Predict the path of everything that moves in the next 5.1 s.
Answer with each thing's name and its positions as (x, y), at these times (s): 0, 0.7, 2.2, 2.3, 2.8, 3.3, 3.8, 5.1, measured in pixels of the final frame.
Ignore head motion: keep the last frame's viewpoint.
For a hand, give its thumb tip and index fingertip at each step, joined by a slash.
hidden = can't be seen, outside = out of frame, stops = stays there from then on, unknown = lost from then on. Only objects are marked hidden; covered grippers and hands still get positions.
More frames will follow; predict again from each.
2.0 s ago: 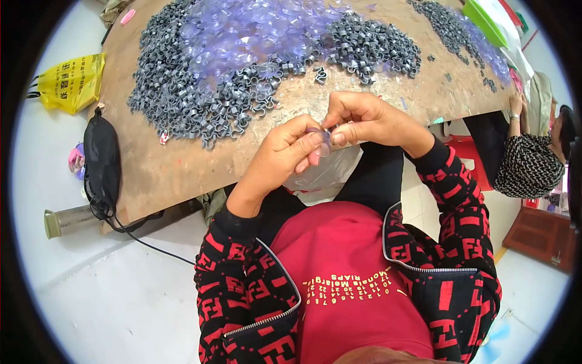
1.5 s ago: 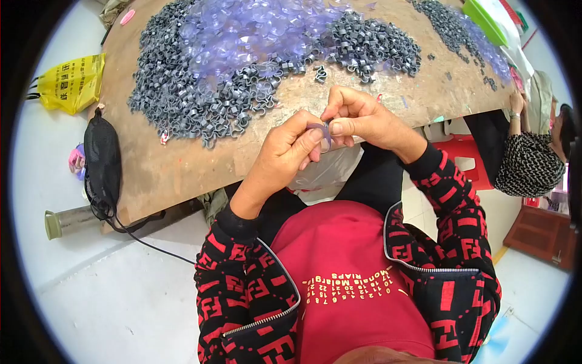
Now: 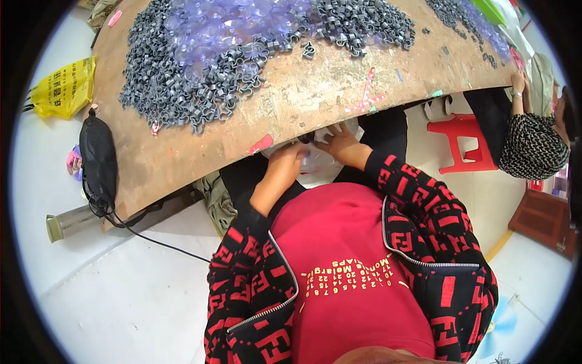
translucent white plastic bag: (316, 159) (322, 148) (310, 153) (310, 155) (311, 159) (310, 161) (314, 157) (306, 155)
left hand: (302, 156)/(304, 150) (273, 132)/(266, 124) (276, 148)/(274, 136) (265, 156)/(262, 142) (309, 193)/(306, 179) (300, 195)/(301, 182) (294, 143)/(289, 129) (301, 169)/(300, 158)
right hand: (328, 149)/(321, 145) (360, 161)/(358, 159) (339, 142)/(340, 129) (340, 131)/(341, 116) (311, 133)/(302, 123) (317, 116)/(311, 107) (326, 147)/(325, 136) (322, 121)/(318, 118)

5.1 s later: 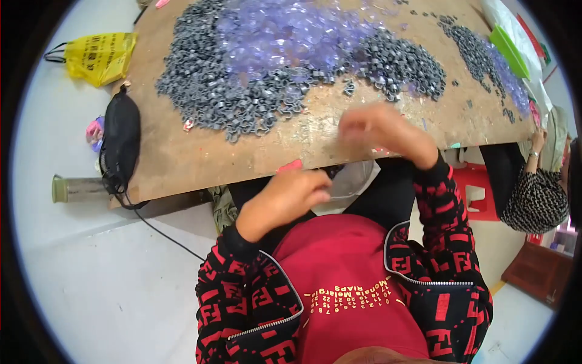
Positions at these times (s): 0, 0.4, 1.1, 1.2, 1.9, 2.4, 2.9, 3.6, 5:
translucent purple suction cup: hidden hidden (245, 78) (257, 79) (318, 117) (312, 116) (314, 116) (330, 121) (323, 123)
small gray plastic clip: hidden (344, 87) (349, 86) (347, 87) (339, 94) (341, 87) (343, 81) (345, 73) (339, 109)
left hand: (322, 196)/(322, 186) (231, 86)/(225, 83) (242, 75)/(229, 59) (254, 77)/(245, 59) (316, 117)/(315, 114) (313, 118)/(314, 107) (312, 118)/(313, 106) (322, 125)/(323, 113) (322, 126)/(324, 114)
right hand: (350, 156)/(347, 153) (354, 91)/(348, 81) (357, 93)/(350, 79) (356, 94)/(350, 78) (351, 101)/(346, 84) (347, 92)/(341, 76) (341, 94)/(334, 81) (343, 81)/(348, 72) (348, 105)/(342, 101)

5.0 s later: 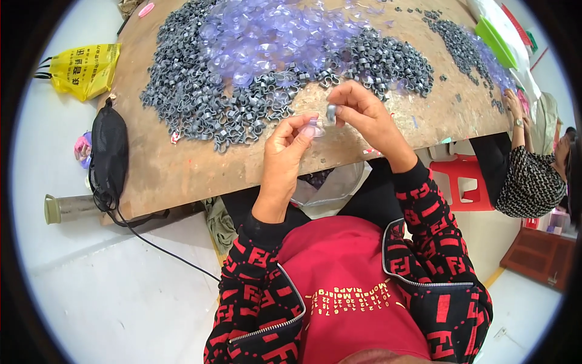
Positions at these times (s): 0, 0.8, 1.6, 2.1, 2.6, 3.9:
translucent purple suction cup: (314, 127) (309, 118) (300, 119) (305, 107) (300, 120) (326, 127)
small gray plastic clip: (331, 114) (345, 140) (345, 140) (345, 140) (342, 138) (352, 107)
left hand: (313, 130)/(314, 118) (307, 122)/(305, 107) (300, 122)/(301, 109) (295, 113)/(293, 105) (296, 124)/(296, 113) (323, 127)/(325, 126)
right hand: (338, 108)/(332, 103) (495, 116)/(508, 110) (407, 124)/(402, 107) (498, 120)/(496, 111) (345, 145)/(339, 134) (351, 126)/(347, 118)

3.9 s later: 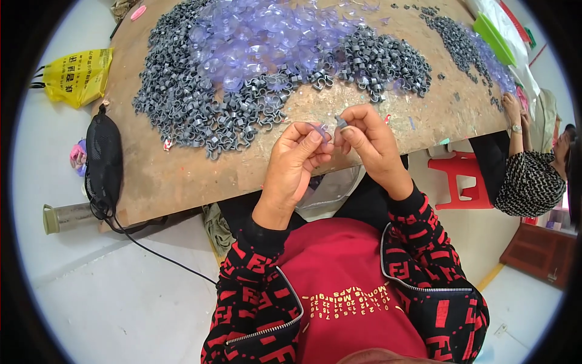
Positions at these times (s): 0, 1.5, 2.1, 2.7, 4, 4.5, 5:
translucent purple suction cup: (319, 132) (321, 138) (324, 148) (327, 157) (327, 161) (319, 153) (324, 166)
small gray plastic clip: (341, 122) (338, 137) (337, 150) (339, 154) (328, 169) (323, 165) (333, 174)
left hand: (316, 133)/(318, 131) (320, 139)/(326, 133) (320, 146)/(325, 145) (321, 155)/(326, 156) (321, 162)/(324, 157) (317, 154)/(319, 145) (319, 167)/(320, 161)
right hand: (345, 131)/(341, 123) (340, 135)/(340, 140) (341, 145)/(339, 135) (337, 157)/(336, 146) (339, 144)/(334, 139) (331, 140)/(328, 140) (334, 161)/(333, 155)

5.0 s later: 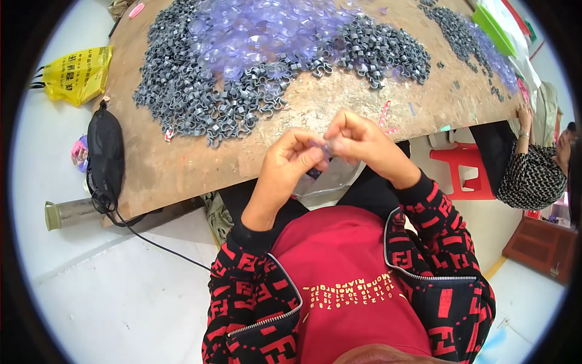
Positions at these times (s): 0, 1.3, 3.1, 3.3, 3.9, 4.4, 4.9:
translucent purple suction cup: hidden (261, 67) (322, 102) (325, 107) (325, 112) (327, 117) (328, 118)
small gray plastic clip: hidden (340, 86) hidden (411, 93) (334, 108) stops
left hand: (318, 152)/(319, 146) (269, 72)/(269, 73) (312, 106)/(313, 102) (317, 108)/(319, 104) (317, 109)/(320, 105) (320, 115)/(327, 112) (324, 116)/(330, 114)
right hand: (333, 145)/(332, 140) (346, 89)/(339, 80) (518, 112)/(519, 104) (419, 96)/(415, 82) (342, 112)/(336, 100) stops

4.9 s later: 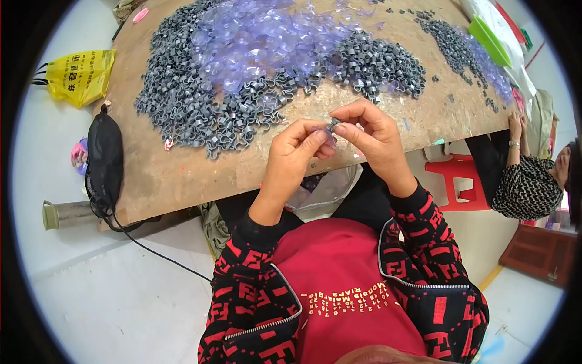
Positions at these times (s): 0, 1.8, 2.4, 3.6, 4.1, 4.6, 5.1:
translucent purple suction cup: (326, 134) (326, 152) (297, 121) (312, 149) (323, 156) (330, 159) (329, 165)
small gray plastic clip: (334, 124) (339, 147) (311, 112) (317, 143) (328, 152) (336, 152) (337, 166)
left hand: (321, 132)/(327, 129) (324, 148)/(330, 147) (293, 125)/(299, 124) (303, 149)/(306, 140) (315, 152)/(318, 149) (321, 155)/(323, 148) (323, 166)/(326, 165)
right hand: (340, 129)/(336, 114) (345, 150)/(341, 141) (539, 148)/(546, 154) (328, 134)/(321, 137) (338, 167)/(337, 151) (347, 144)/(345, 143) (339, 176)/(347, 165)

